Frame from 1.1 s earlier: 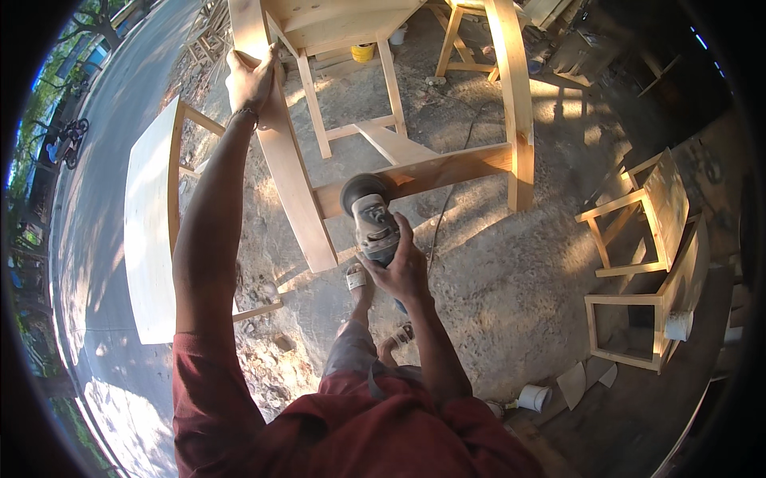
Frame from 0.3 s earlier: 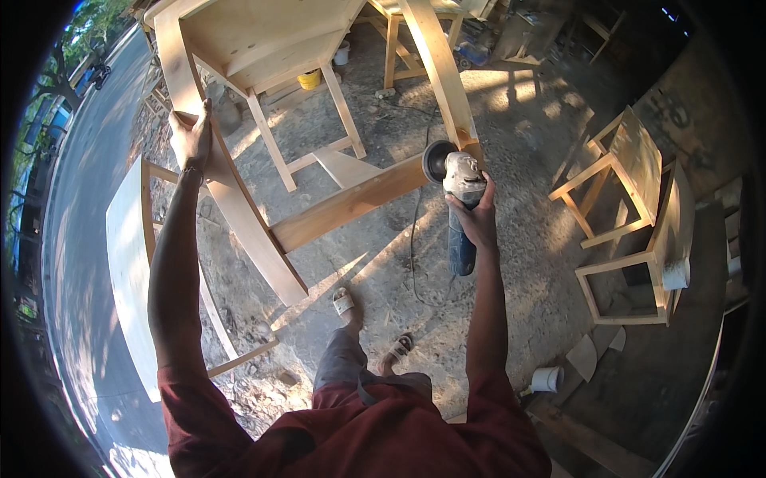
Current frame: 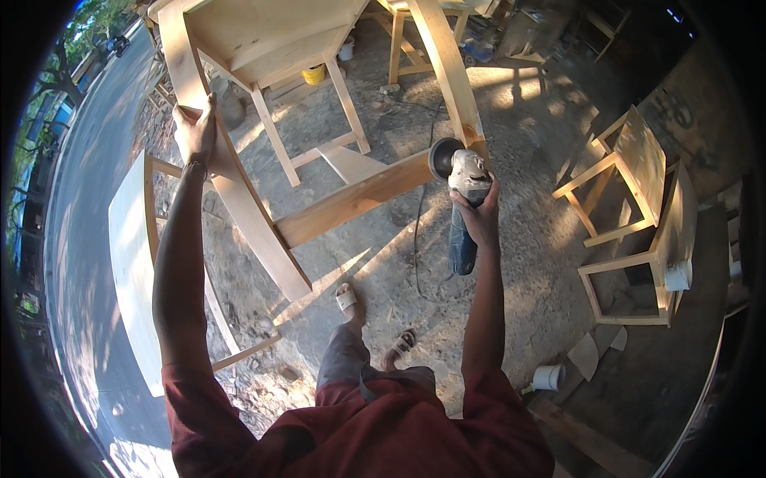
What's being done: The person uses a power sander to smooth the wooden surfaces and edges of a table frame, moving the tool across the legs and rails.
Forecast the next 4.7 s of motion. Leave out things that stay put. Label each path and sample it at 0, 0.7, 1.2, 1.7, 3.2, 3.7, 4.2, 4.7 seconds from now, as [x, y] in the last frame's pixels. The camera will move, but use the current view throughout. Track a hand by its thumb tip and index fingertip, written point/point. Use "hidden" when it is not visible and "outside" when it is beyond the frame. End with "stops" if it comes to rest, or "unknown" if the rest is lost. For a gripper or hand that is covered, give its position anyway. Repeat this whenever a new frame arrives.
handheld power disc sander: [466, 191] [450, 210] [386, 229] [449, 195] [342, 223] [307, 230] [320, 234] [319, 234]
left hand: [214, 96]/[179, 104] [213, 95]/[177, 105] [213, 93]/[180, 103] [219, 93]/[187, 104] [219, 76]/[198, 92] stops
right hand: [453, 192]/[486, 172] [435, 219]/[468, 190] [382, 256]/[410, 207] [430, 205]/[467, 181] [327, 250]/[360, 204] [300, 259]/[327, 208] [310, 263]/[339, 215] [311, 262]/[338, 213]

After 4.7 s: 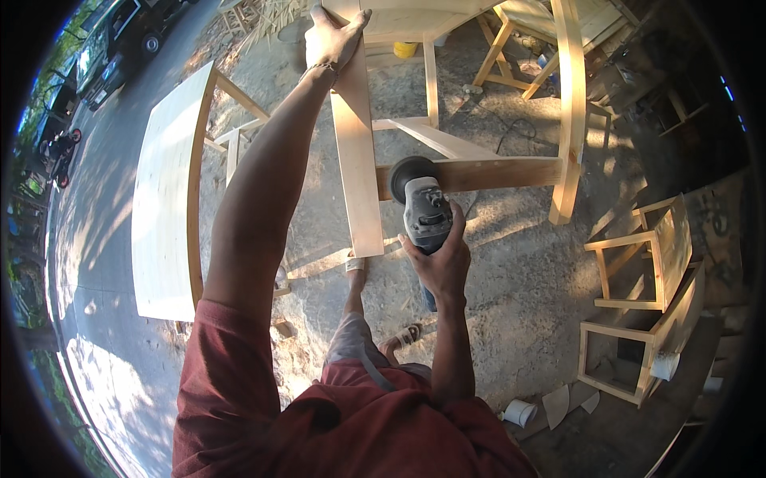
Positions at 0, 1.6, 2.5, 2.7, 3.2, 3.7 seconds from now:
handheld power disc sander: [425, 215] [474, 228] [500, 224] [532, 222] [473, 206] [521, 219]
left hand: [372, 14]/[328, 18] [366, 15]/[319, 15] [367, 16]/[317, 16] [365, 16]/[313, 14] [361, 20]/[315, 17] [356, 26]/[307, 19]
right hand: [404, 239]/[453, 201] [447, 243]/[496, 220] [480, 236]/[524, 215] [519, 225]/[556, 212] [458, 226]/[502, 195] [508, 227]/[548, 208]

